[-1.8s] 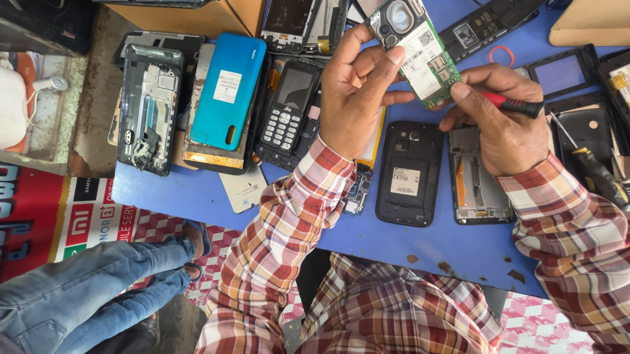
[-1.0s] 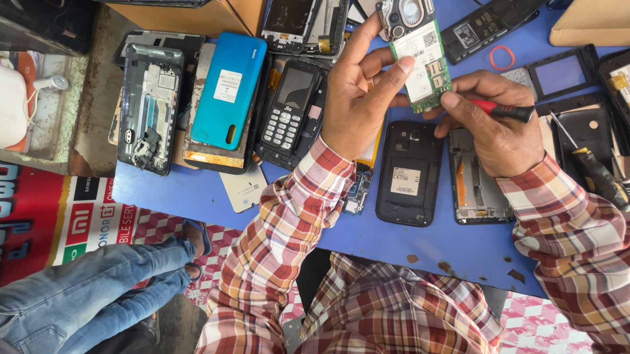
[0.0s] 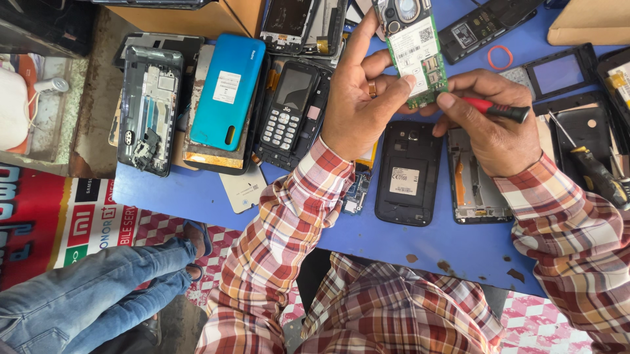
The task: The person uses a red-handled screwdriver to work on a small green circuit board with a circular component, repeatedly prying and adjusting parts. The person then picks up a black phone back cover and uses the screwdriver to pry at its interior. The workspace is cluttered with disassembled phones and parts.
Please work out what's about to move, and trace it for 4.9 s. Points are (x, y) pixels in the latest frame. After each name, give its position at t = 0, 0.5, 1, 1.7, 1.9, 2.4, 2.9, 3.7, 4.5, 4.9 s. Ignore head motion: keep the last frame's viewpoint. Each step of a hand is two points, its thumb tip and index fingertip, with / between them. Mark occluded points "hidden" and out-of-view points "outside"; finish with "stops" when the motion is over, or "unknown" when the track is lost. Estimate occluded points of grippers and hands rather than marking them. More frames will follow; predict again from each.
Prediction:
green circuit board with round speaker: (413, 51) (408, 49) (408, 50) (427, 53) (434, 58) (433, 58) (433, 61) (393, 77) (407, 91) (407, 91)
red-handled screwdriver: (482, 105) (482, 105) (483, 105) (487, 100) (487, 102) (485, 103) (485, 104) (492, 97) (439, 123) (417, 148)
left hand: (407, 82)/(377, 9) (405, 79)/(371, 3) (407, 78)/(371, 8) (418, 89)/(389, 18) (422, 91)/(396, 21) (422, 92)/(396, 21) (421, 93)/(397, 22) (392, 64)/(378, 19) (358, 111)/(345, 85) (339, 224)/(301, 182)
right hand: (446, 98)/(439, 94) (446, 98)/(441, 91) (446, 98)/(441, 92) (450, 94)/(449, 88) (450, 97)/(451, 89) (449, 99)/(451, 90) (451, 101)/(450, 91) (464, 82)/(461, 81) (412, 117)/(412, 110) (385, 150)/(390, 136)

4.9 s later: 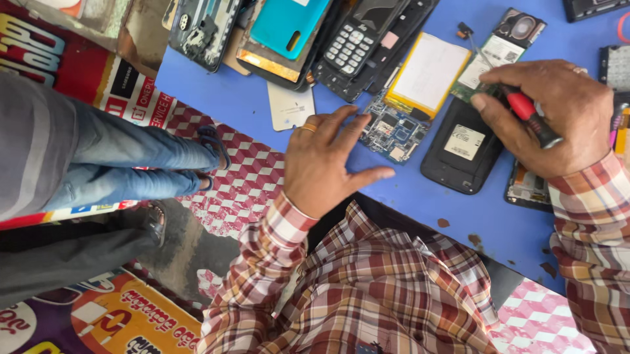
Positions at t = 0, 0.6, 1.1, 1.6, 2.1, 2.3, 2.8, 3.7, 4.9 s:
red-handled screwdriver: (518, 101) (522, 97) (513, 100) (503, 102) (507, 100) (515, 99) outside outside (625, 75)
black Jio keypad phone: (361, 31) (361, 31) (361, 31) (361, 31) (361, 31) (376, 19) (602, 52) (581, 34) (555, 12)
blue circuit board with yellow-edged battery: (413, 100) (406, 105) (404, 108) (420, 120) (427, 122) stops
left hand: (392, 169)/(364, 114) (393, 170)/(368, 108) (394, 170)/(381, 139) (419, 185)/(405, 147) (374, 72)/(351, 25) (375, 51)/(356, 2) (528, 56)/(564, 50) (539, 96)/(584, 40) outside
right hand: (477, 98)/(490, 81) (483, 90)/(496, 77) (472, 95)/(485, 81) (469, 102)/(479, 83) (472, 97)/(480, 81) (483, 91)/(487, 77) (603, 59)/(610, 30) (617, 55)/(612, 36) (595, 62)/(568, 56)

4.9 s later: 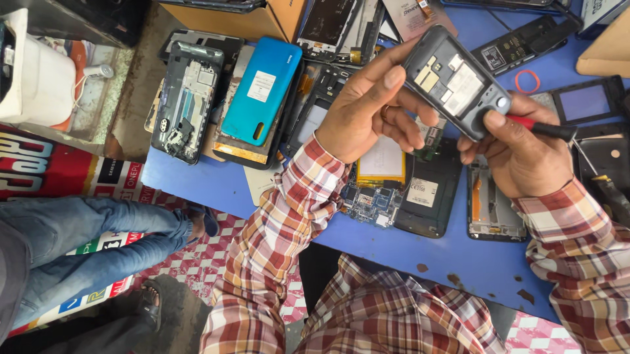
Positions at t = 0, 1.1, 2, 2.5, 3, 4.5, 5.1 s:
red-handled screwdriver: (522, 123) (503, 142) (504, 148) (489, 153) (496, 152) (492, 147) (515, 131)
black Jio keypad phone: (457, 83) (449, 115) (448, 115) (442, 97) (452, 116) (441, 82) (458, 87)
left hand: (392, 73)/(425, 40) (391, 123)/(435, 70) (390, 108)/(432, 67) (382, 73)/(412, 56) (414, 124)/(420, 105) (444, 94)/(414, 32) (421, 76)/(413, 84)
right hand: (496, 116)/(478, 112) (480, 145)/(455, 137) (474, 154)/(453, 146) (454, 163)/(436, 156) (471, 164)/(447, 159) (458, 146)/(460, 121) (475, 131)/(488, 111)

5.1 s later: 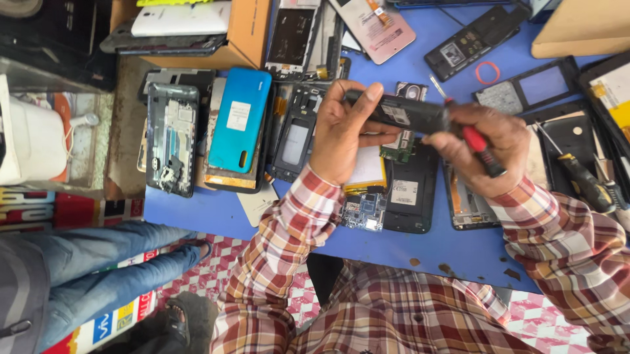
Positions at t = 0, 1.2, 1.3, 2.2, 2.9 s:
red-handled screwdriver: (471, 134) (468, 174) (471, 174) (461, 171) (438, 187)
black Jio keypad phone: (398, 112) (382, 125) (383, 127) (367, 112) (343, 99)
left hand: (373, 94)/(369, 99) (364, 123)/(403, 108) (367, 124)/(403, 109) (344, 89)/(387, 98) (311, 79)/(359, 76)
right hand: (433, 138)/(444, 117) (445, 160)/(439, 137) (446, 166)/(442, 142) (428, 172)/(418, 174) (414, 178)/(404, 163)

